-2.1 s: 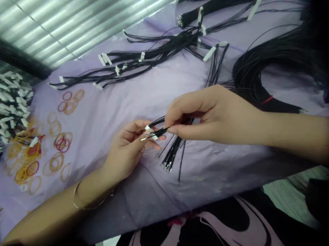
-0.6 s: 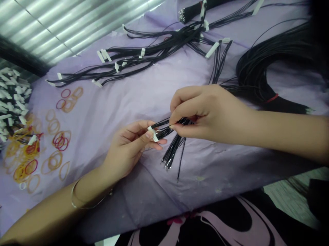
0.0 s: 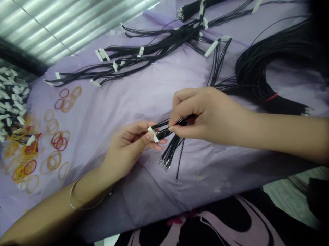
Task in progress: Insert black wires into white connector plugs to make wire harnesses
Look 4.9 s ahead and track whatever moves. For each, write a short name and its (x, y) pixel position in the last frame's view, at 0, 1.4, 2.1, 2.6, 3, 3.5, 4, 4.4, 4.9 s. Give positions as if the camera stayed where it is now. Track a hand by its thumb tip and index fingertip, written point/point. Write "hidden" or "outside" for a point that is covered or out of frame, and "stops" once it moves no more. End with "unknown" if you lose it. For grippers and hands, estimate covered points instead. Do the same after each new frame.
right hand: (175, 128)/(173, 133) (173, 127)/(174, 131) (166, 132)/(167, 134) (164, 132)/(169, 134) (167, 132)/(172, 133) (167, 131)/(169, 132) (166, 129)/(170, 133) (166, 133)/(166, 132) (168, 132)/(168, 133)

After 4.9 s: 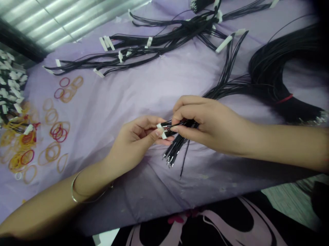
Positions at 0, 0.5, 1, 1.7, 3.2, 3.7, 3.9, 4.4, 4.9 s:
white connector plug with black wires: (161, 131) (161, 131) (162, 131) (162, 131) (163, 131) (162, 131) (162, 132) (163, 134) (156, 124)
black wire with metal tip: (169, 128) (169, 128) (169, 129) (172, 127) (172, 127) (171, 127) (171, 128) (169, 132) (168, 119)
left hand: (166, 130)/(168, 124) (164, 131)/(168, 123) (162, 129)/(170, 122) (162, 129)/(171, 123) (162, 129)/(171, 123) (162, 130)/(170, 123) (161, 131)/(171, 124) (164, 132)/(172, 127) (157, 120)/(162, 115)
right hand: (175, 129)/(175, 129) (175, 127)/(175, 129) (174, 126)/(172, 129) (179, 127)/(185, 135) (177, 129)/(177, 135) (179, 124)/(180, 130) (179, 126)/(180, 131) (174, 131)/(175, 137) (181, 134)/(190, 137)

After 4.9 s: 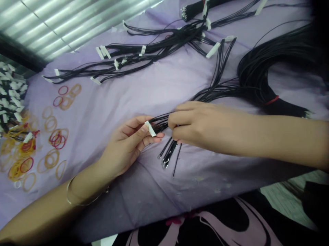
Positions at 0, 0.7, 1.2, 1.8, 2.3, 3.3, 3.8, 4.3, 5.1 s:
white connector plug with black wires: (150, 128) (157, 135) (157, 135) (145, 124) (144, 122) (149, 127) (153, 132) (153, 133) (156, 137)
black wire with metal tip: (162, 124) (165, 130) (164, 131) hidden hidden hidden hidden hidden hidden
black wire with metal tip: hidden hidden hidden hidden hidden (165, 135) (168, 124) (167, 125) (165, 128)
small bunch of loose black wires: (169, 150) (169, 150) (169, 150) (169, 150) (176, 151) stops
left hand: (151, 125)/(156, 119) (157, 134)/(168, 127) (158, 133)/(165, 127) (146, 122)/(151, 115) (146, 118)/(149, 114) (151, 125)/(156, 120) (154, 131)/(162, 125) (154, 131)/(163, 125) (157, 136)/(167, 128)
right hand: (175, 137)/(185, 140) (172, 126)/(171, 133) (170, 129)/(173, 133) (166, 131)/(163, 132) (173, 147)/(174, 146) (176, 133)/(179, 135) (177, 123)/(180, 127) (179, 124)/(180, 128) (171, 125)/(174, 129)

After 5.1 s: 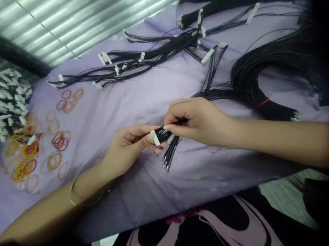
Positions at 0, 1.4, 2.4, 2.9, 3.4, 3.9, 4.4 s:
white connector plug with black wires: (155, 138) (141, 126) (145, 129) (152, 139) stops
black wire with metal tip: (163, 130) (160, 121) hidden hidden hidden hidden hidden
black wire with metal tip: hidden hidden (175, 158) (164, 148) (164, 139) stops
small bunch of loose black wires: (171, 150) (171, 150) (185, 158) (170, 154) stops
left hand: (155, 137)/(164, 129) (144, 128)/(146, 116) (147, 125)/(148, 123) (152, 136)/(159, 136) (155, 136)/(160, 136) stops
right hand: (168, 127)/(172, 130) (172, 119)/(169, 120) (176, 154)/(180, 155) (171, 147)/(174, 150) (172, 139)/(174, 141) stops

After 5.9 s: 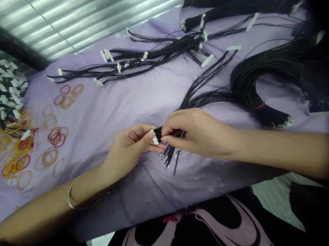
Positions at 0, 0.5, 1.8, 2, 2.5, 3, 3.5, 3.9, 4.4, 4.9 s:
white connector plug with black wires: (154, 137) (149, 132) (149, 132) (150, 134) stops
black wire with metal tip: (160, 138) (159, 128) hidden hidden hidden hidden hidden hidden hidden hidden
black wire with metal tip: hidden hidden (163, 149) (162, 137) (164, 130) stops
left hand: (159, 133)/(162, 134) (153, 124)/(156, 128) (152, 126)/(156, 128) (152, 128)/(156, 129) (153, 129)/(156, 131) stops
right hand: (165, 139)/(166, 142) (170, 129)/(165, 127) (169, 144)/(165, 143) (170, 133)/(168, 136) (173, 128)/(172, 130) (172, 128)/(171, 131) (173, 129)/(172, 133) (170, 125)/(170, 128) (170, 127)/(171, 132) (170, 127)/(169, 130)

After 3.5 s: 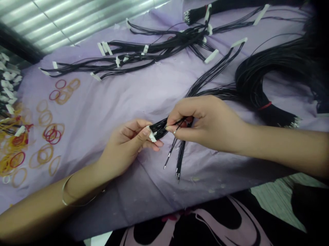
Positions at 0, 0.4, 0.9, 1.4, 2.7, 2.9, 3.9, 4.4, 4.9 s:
right hand: (174, 129)/(172, 132) (170, 125)/(170, 128) (171, 127)/(172, 132) (171, 127)/(170, 130) (164, 132)/(164, 135) (163, 132)/(164, 134) (165, 128)/(164, 130) (169, 129)/(166, 131) (167, 118)/(168, 118)

